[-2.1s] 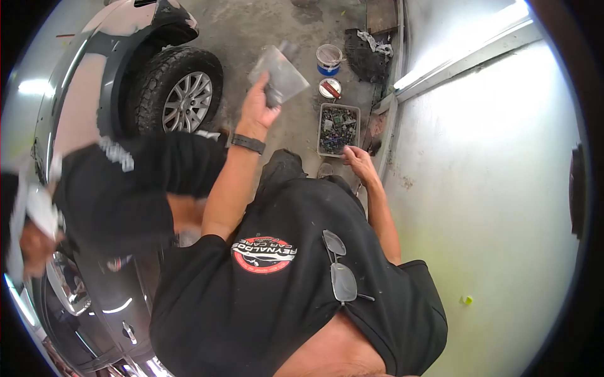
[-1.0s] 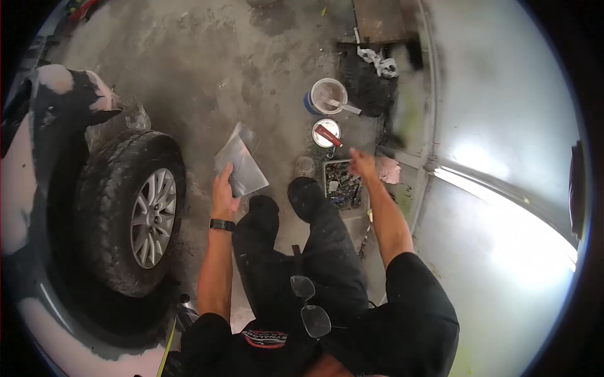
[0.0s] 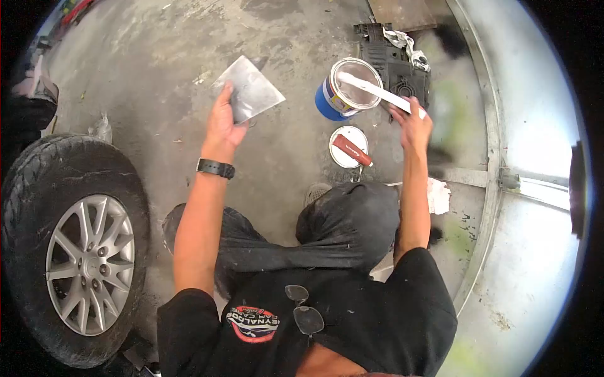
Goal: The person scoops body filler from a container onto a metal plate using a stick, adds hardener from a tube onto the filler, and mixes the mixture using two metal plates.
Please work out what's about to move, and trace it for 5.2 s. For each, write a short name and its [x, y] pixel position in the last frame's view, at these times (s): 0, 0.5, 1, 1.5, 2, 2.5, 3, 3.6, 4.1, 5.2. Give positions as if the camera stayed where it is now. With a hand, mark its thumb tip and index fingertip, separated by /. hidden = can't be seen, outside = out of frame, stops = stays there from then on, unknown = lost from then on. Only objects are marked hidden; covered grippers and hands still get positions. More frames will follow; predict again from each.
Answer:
square metal plate: [250, 90] [278, 85] [316, 74] [286, 77] [300, 70] [289, 66] [321, 73] [313, 70] [315, 79] [264, 99]
square metal plate: hidden hidden [314, 48] [310, 48] [307, 47] [290, 43] [317, 53] hidden hidden hidden
long flat filler-coated stick: [381, 93] [418, 90] [394, 98] [321, 110] [448, 72] [379, 88] [442, 95] [374, 113] [398, 91] [385, 93]
red hardener tube: [352, 150] [352, 150] [352, 150] [352, 150] [352, 150] [352, 150] [352, 150] [352, 150] [352, 150] [351, 113]
left hand: [231, 80]/[240, 77] [262, 74]/[272, 75] [295, 52]/[310, 55] [266, 59]/[279, 62] [273, 53]/[298, 53] [268, 54]/[283, 54] [309, 60]/[316, 65] [295, 55]/[311, 59] [288, 58]/[305, 61] [240, 83]/[259, 80]
right hand: [414, 98]/[404, 99] [467, 113]/[454, 111] [465, 130]/[450, 120] [379, 188]/[373, 166] [521, 138]/[506, 121] [404, 80]/[396, 84] [502, 126]/[487, 120] [421, 191]/[427, 168] [441, 91]/[432, 87] [352, 106]/[342, 106]

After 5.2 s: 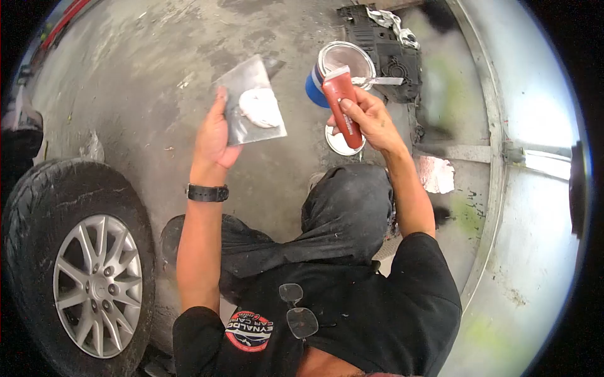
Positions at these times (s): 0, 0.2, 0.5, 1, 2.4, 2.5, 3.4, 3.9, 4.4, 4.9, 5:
square metal plate: [250, 102] [262, 110] [274, 119] [276, 119] [245, 91] [244, 91] [232, 85] [232, 84] [215, 65] [285, 95] [295, 104]
square metal plate: hidden hidden hidden hidden [241, 58] [239, 56] [291, 45] [296, 29] [343, 68] [362, 65] [370, 56]
red hardener tube: [343, 107] [341, 105] [334, 109] [330, 107] [349, 136] stops
left hand: [222, 88]/[242, 83] [237, 90]/[259, 86] [252, 91]/[276, 95] [254, 91]/[280, 95] [220, 78]/[239, 70] [221, 77]/[239, 70] [199, 81]/[234, 62] [190, 77]/[216, 60] [181, 64]/[208, 44] [247, 65]/[296, 68] [263, 73]/[309, 77]
right hand: [343, 99]/[333, 99] [336, 100]/[330, 99] [331, 109]/[332, 115] [329, 111]/[336, 119] [350, 139]/[352, 136] [351, 139]/[353, 136] [300, 59]/[323, 42] [308, 65]/[273, 44] [343, 89]/[332, 75] [358, 85]/[343, 65] [364, 86]/[349, 64]

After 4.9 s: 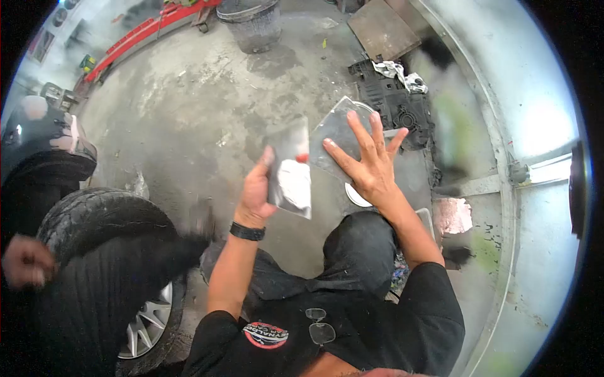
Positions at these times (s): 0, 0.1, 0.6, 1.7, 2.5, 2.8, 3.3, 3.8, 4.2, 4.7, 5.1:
square metal plate: [289, 169] [297, 175] [309, 176] [273, 185] [243, 181] [248, 187] [221, 171] [241, 176] [241, 180] [248, 176] [249, 179]
square metal plate: [346, 139] [353, 129] [359, 153] [317, 148] [261, 154] [268, 183] [280, 198] [304, 155] [293, 152] [263, 185] [281, 153]
left hand: [260, 146]/[296, 146] [272, 152]/[307, 153] [291, 159]/[312, 162] [254, 169]/[278, 162] [219, 170]/[242, 188] [225, 170]/[251, 186] [193, 171]/[212, 154] [218, 173]/[237, 160] [224, 175]/[243, 184] [224, 174]/[242, 170] [220, 172]/[241, 188]
right hand: [346, 156]/[329, 142] [351, 156]/[334, 140] [395, 155]/[392, 135] [316, 189]/[302, 154] [291, 164]/[249, 160] [290, 194]/[258, 189] [307, 206]/[272, 201] [319, 172]/[282, 157] [300, 186]/[271, 170] [283, 203]/[245, 189] [297, 174]/[258, 161]

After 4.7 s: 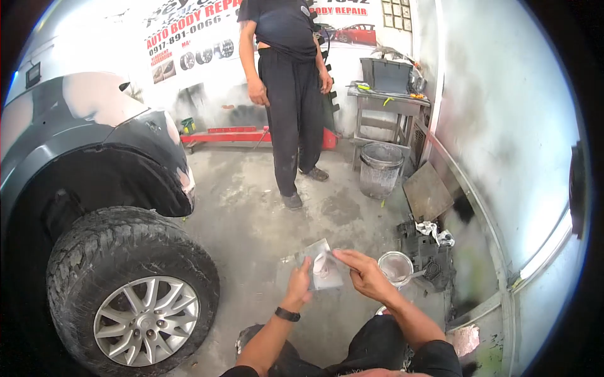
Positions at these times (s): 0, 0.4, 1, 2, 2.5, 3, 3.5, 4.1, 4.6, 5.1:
square metal plate: [321, 266] [323, 266] [294, 258] [303, 259] [302, 258] [308, 265] [309, 261] [303, 265] [343, 186] [75, 50]
square metal plate: [342, 261] [351, 252] [341, 266] [335, 252] [340, 266] [327, 274] [326, 267] [351, 251] [350, 177] [135, 27]
left hand: [308, 259]/[317, 263] [307, 256]/[314, 271] [275, 250]/[292, 244] [293, 249]/[297, 271] [285, 246]/[300, 254] [299, 254]/[303, 273] [296, 253]/[311, 249] [292, 255]/[305, 257] [323, 171]/[342, 187] [78, 41]/[99, 57]
right hand: [348, 275]/[333, 259] [355, 267]/[337, 253] [357, 277]/[334, 262] [340, 264]/[321, 251] [349, 269]/[327, 258] [331, 287]/[318, 280] [338, 273]/[318, 258] [362, 237]/[357, 240] [381, 157]/[357, 173] unknown

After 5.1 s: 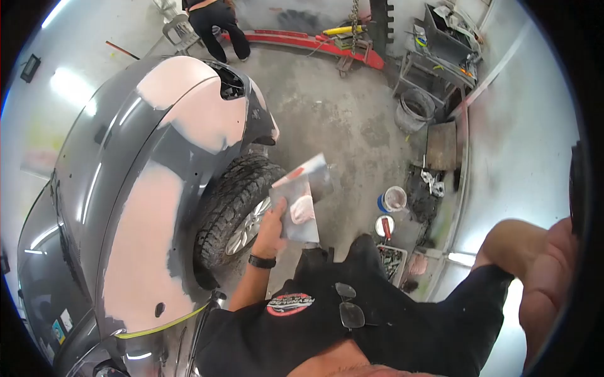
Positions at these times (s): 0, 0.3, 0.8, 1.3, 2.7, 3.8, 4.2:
square metal plate: [295, 211] [297, 217] [331, 195] [360, 172] [366, 120] [378, 100] [378, 85]
square metal plate: [307, 179] [301, 177] [333, 161] [362, 145] [364, 93] [395, 100] [413, 73]
left hand: [283, 199]/[296, 197] [280, 217]/[283, 206] [302, 175]/[313, 167] [352, 162]/[365, 156] [355, 110]/[359, 113] [368, 92]/[375, 115] [359, 81]/[367, 75]
right hand: [483, 197]/[515, 103] [537, 153]/[551, 95] unknown

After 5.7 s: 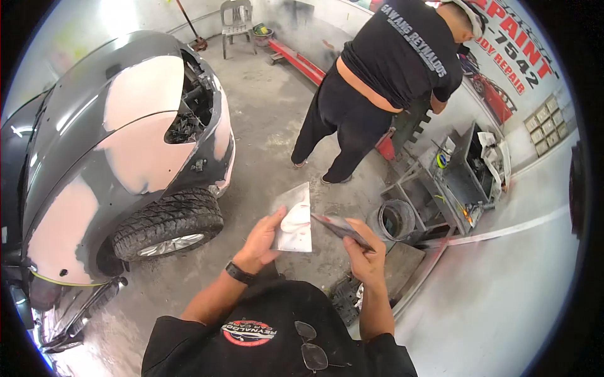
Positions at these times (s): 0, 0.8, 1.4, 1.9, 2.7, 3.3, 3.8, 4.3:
square metal plate: [291, 220] [211, 60] [227, 22] [249, 6] outside outside outside outside
square metal plate: [342, 230] [282, 56] [276, 50] [310, 16] [314, 6] outside outside outside
left hand: [285, 209]/[301, 212] [198, 55]/[211, 52] [218, 18]/[224, 17] [239, 4]/[244, 4] outside outside outside outside
right hand: [346, 238]/[340, 218] [286, 59]/[285, 52] [279, 51]/[280, 49] [311, 15]/[310, 16] [314, 5]/[315, 6] outside outside outside

